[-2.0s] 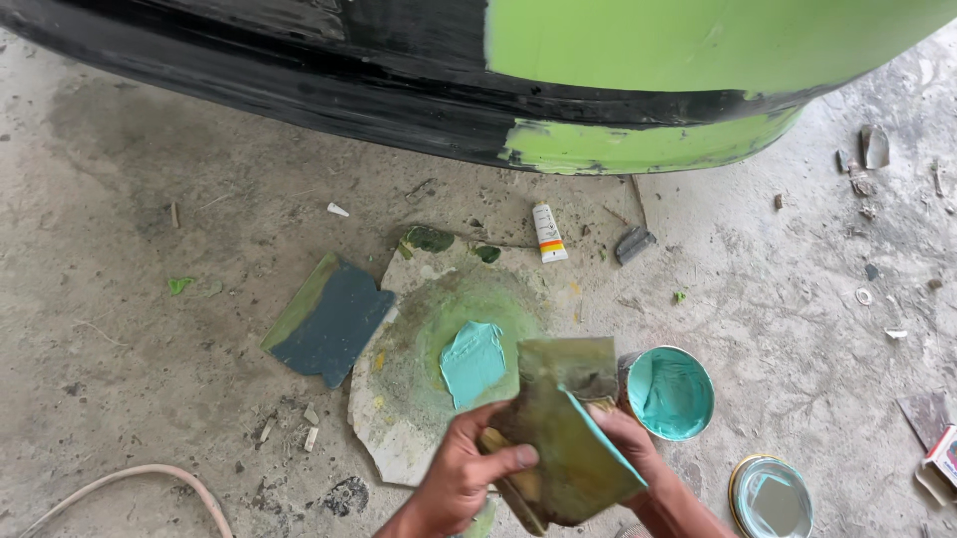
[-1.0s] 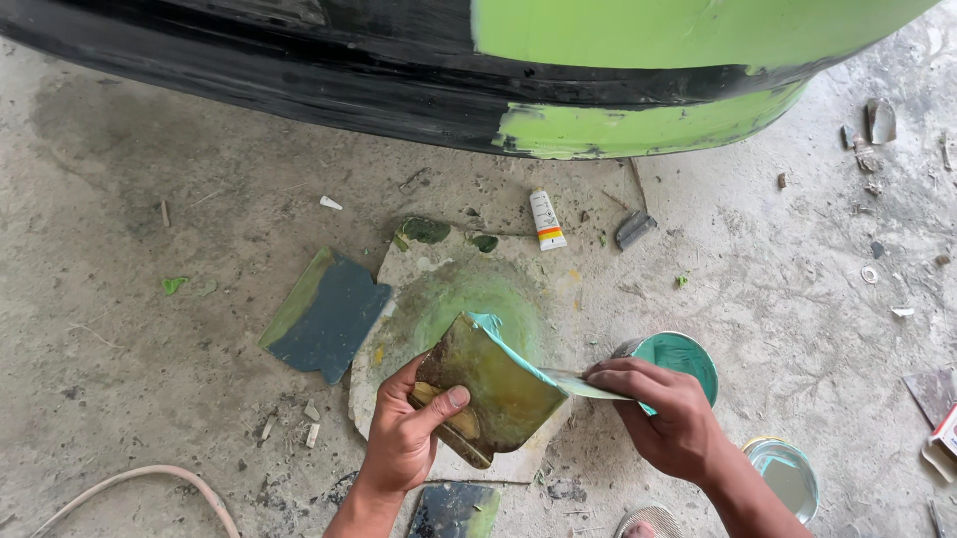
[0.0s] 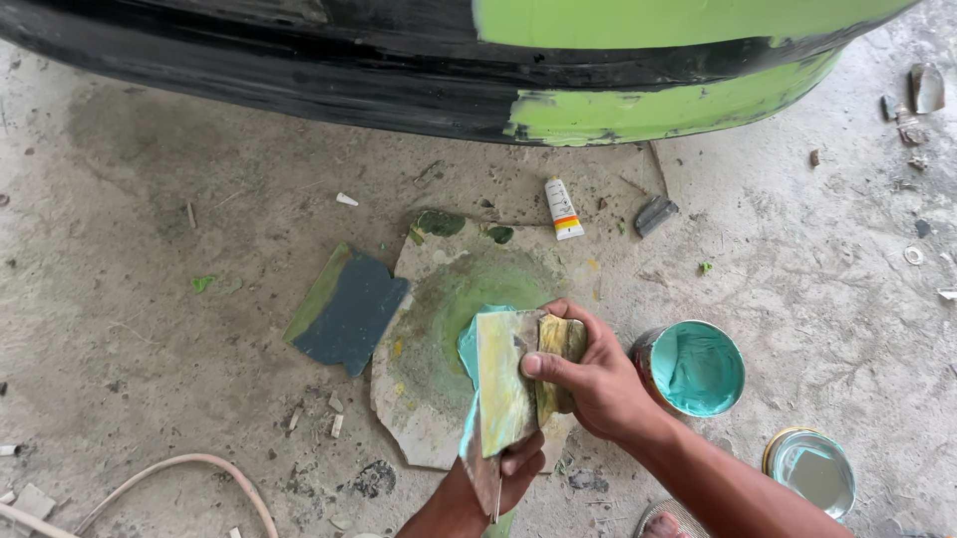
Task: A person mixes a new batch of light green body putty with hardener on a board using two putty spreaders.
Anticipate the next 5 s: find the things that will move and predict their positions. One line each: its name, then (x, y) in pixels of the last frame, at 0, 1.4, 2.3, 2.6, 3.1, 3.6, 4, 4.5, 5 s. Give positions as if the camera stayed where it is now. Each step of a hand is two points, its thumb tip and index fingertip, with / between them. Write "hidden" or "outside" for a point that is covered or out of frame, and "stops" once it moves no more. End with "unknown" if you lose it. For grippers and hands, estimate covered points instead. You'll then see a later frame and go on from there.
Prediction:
wide putty spreader: (480, 460) (479, 363) (516, 389) (521, 387) (491, 367) (522, 407) (494, 459) (495, 448) (490, 444)
narrow putty spreader: (523, 374) (608, 334) (584, 344) (585, 346) (647, 321) (642, 322) (589, 350) (619, 360) (595, 444)
left hand: (514, 415)/(516, 422) (465, 396)/(459, 391) (518, 420)/(514, 382) (523, 419)/(515, 373) (476, 399)/(478, 386) (499, 429)/(504, 416) (478, 440)/(501, 407) (477, 433)/(476, 400) (485, 428)/(497, 414)
right hand: (527, 374)/(537, 339) (624, 342)/(647, 324) (589, 347)/(604, 339) (590, 351)/(598, 339) (662, 325)/(678, 299) (651, 327)/(651, 280) (602, 344)/(593, 301) (629, 365)/(614, 332) (584, 444)/(569, 417)

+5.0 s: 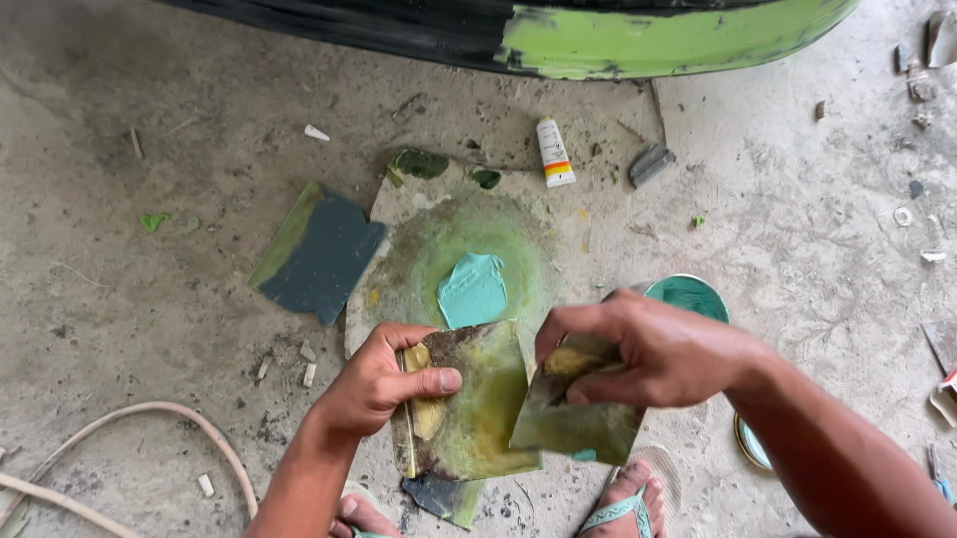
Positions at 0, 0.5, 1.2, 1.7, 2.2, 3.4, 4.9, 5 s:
wide putty spreader: (467, 400) (469, 396) (459, 383) (446, 376) (463, 456) (492, 340) (462, 339) (453, 323)
narrow putty spreader: (580, 403) (593, 397) (583, 397) (594, 386) (515, 310) (599, 280) (585, 318) (611, 299)
left hand: (462, 385)/(475, 369) (460, 377)/(473, 361) (448, 360)/(447, 352) (418, 358)/(421, 342) (461, 399)/(491, 424) (461, 352)/(464, 306) (429, 356)/(432, 326) (426, 343)/(432, 304)
right hand: (568, 402)/(553, 375) (581, 411)/(566, 384) (587, 403)/(574, 370) (600, 388)/(589, 349) (534, 297)/(543, 258) (650, 306)/(625, 280) (614, 330)/(576, 332) (636, 312)/(613, 309)

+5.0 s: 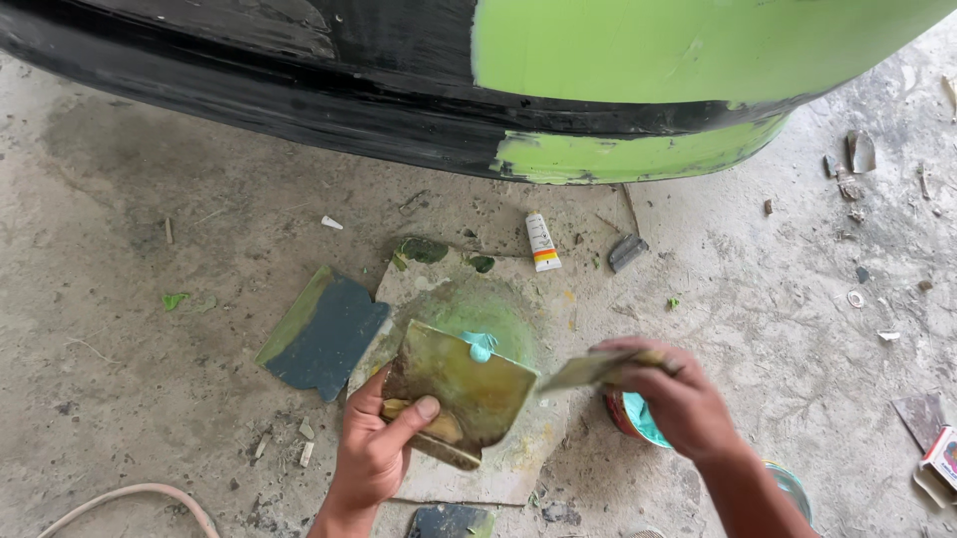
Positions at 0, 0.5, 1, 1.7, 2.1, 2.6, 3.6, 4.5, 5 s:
wide putty spreader: (461, 392) (467, 384) (522, 446) (314, 390) (299, 383) (274, 387) (317, 365) (319, 372) (299, 387)
narrow putty spreader: (598, 369) (623, 342) (548, 386) (511, 406) (438, 364) (471, 349) (461, 368) (460, 371) (482, 399)
left hand: (436, 410)/(441, 374) (451, 407)/(452, 371) (510, 449)/(504, 413) (308, 415)/(289, 389) (292, 407)/(278, 386) (267, 408)/(259, 388) (312, 393)/(299, 362) (311, 399)/(302, 372) (291, 403)/(285, 379)
right hand: (620, 381)/(600, 378) (627, 358)/(620, 347) (556, 393)/(574, 387) (521, 440)/(497, 417) (464, 388)/(437, 384) (489, 372)/(475, 358) (455, 363)/(480, 372) (476, 397)/(459, 374) (493, 425)/(474, 402)

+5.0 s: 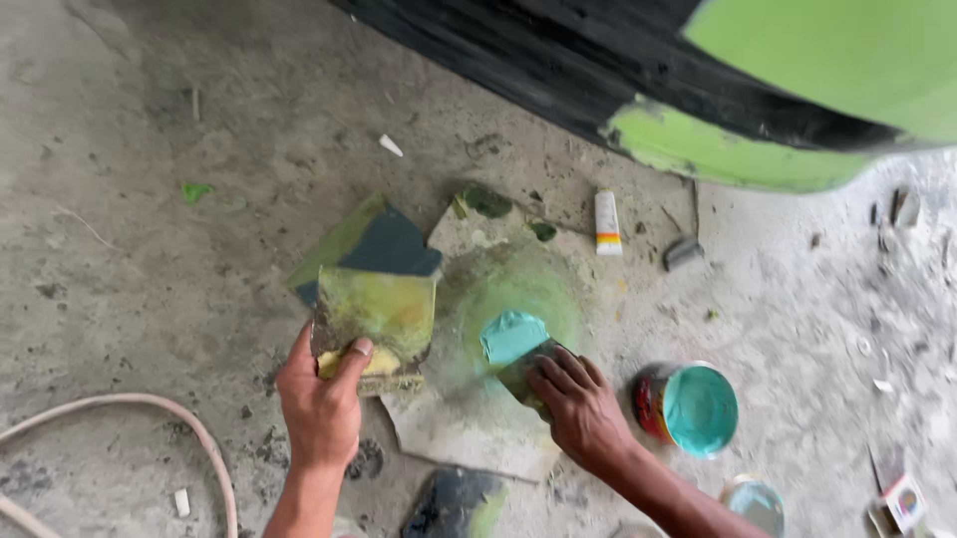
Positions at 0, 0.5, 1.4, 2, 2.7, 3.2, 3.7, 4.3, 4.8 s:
wide putty spreader: (374, 326) (366, 310) (385, 320) (400, 323) (387, 318) (389, 316) (381, 328) (392, 323) (417, 333)
narrow putty spreader: (534, 374) (535, 320) (519, 349) (526, 353) (503, 328) (520, 342) (531, 327) (528, 339) (622, 413)
left hand: (367, 342)/(356, 312) (363, 337)/(345, 300) (376, 343)/(369, 315) (388, 348)/(381, 322) (382, 346)/(373, 321) (382, 341)/(372, 317) (371, 349)/(359, 318) (383, 351)/(365, 317) (407, 358)/(393, 335)
right hand: (540, 402)/(526, 375) (546, 350)/(526, 330) (544, 367)/(511, 351) (540, 375)/(527, 359) (518, 361)/(506, 352) (528, 373)/(525, 356) (547, 342)/(530, 324) (545, 387)/(522, 352) (634, 446)/(618, 409)

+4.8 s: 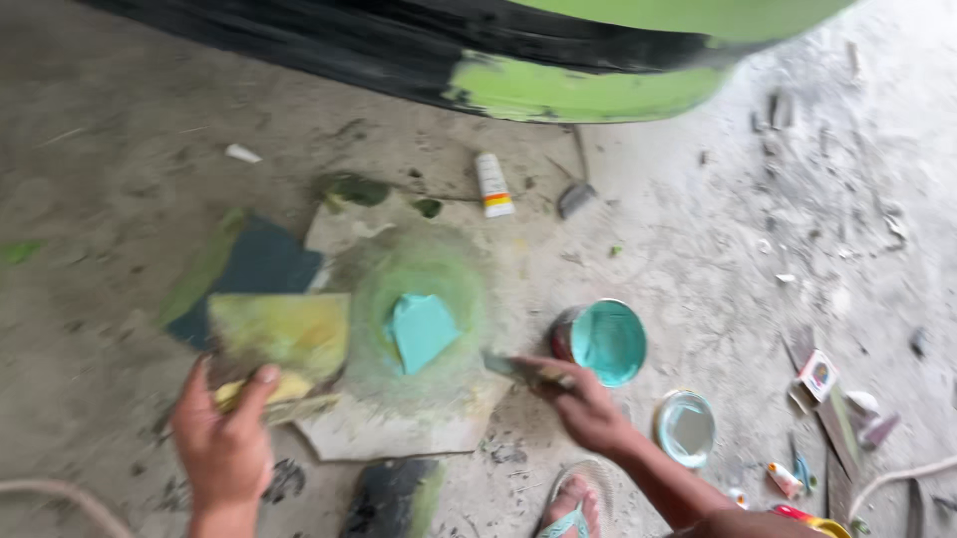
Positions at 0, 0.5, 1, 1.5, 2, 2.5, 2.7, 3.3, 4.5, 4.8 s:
wide putty spreader: (278, 351) (281, 362) (286, 364) (284, 365) (251, 373) (239, 356) (234, 355) (248, 350) hidden hidden
narrow putty spreader: (523, 372) (616, 341) (607, 352) (603, 319) (456, 354) (412, 307) (423, 337) (407, 324) (466, 325) (478, 327)
left hand: (270, 380)/(252, 360) (278, 375)/(223, 357) (282, 380)/(233, 357) (278, 391)/(259, 368) (242, 396)/(209, 366) (229, 384)/(214, 357) (231, 382)/(208, 350) (243, 378)/(226, 349) unknown
right hand: (540, 401)/(520, 369) (641, 353)/(621, 342) (613, 362)/(600, 352) (618, 338)/(592, 320) (463, 386)/(445, 362) (437, 339)/(416, 333) (455, 345)/(438, 333) (406, 319)/(431, 327) (447, 342)/(438, 334) unknown

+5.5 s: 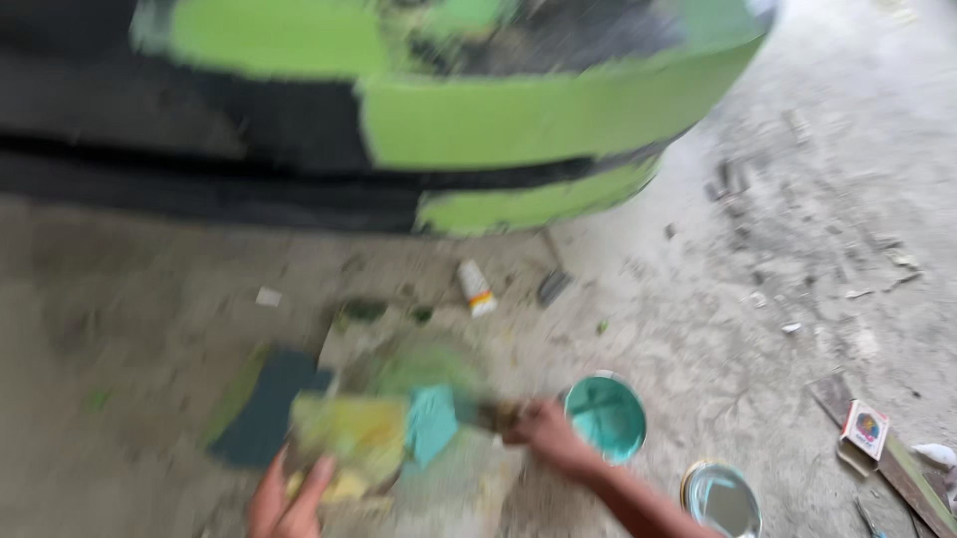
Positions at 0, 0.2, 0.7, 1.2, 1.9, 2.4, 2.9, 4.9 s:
wide putty spreader: (347, 444) (404, 459) (410, 447) (417, 446) (401, 433) (408, 427) (439, 446) (301, 460)
narrow putty spreader: (486, 412) (506, 367) (468, 422) (510, 367) (509, 417) (550, 392) (530, 383) (627, 387)
left hand: (327, 467)/(310, 446) (383, 474)/(379, 441) (410, 455)/(405, 418) (391, 456)/(382, 419) (388, 430)/(371, 396) (385, 438)/(377, 399) (416, 454)/(401, 414) (287, 483)/(272, 465)
right hand: (508, 448)/(509, 439) (532, 390)/(520, 387) (537, 458)/(466, 442) (527, 398)/(508, 369) (526, 439)/(505, 419) (563, 393)/(553, 391) (555, 404)/(542, 399) (627, 395)/(612, 395)

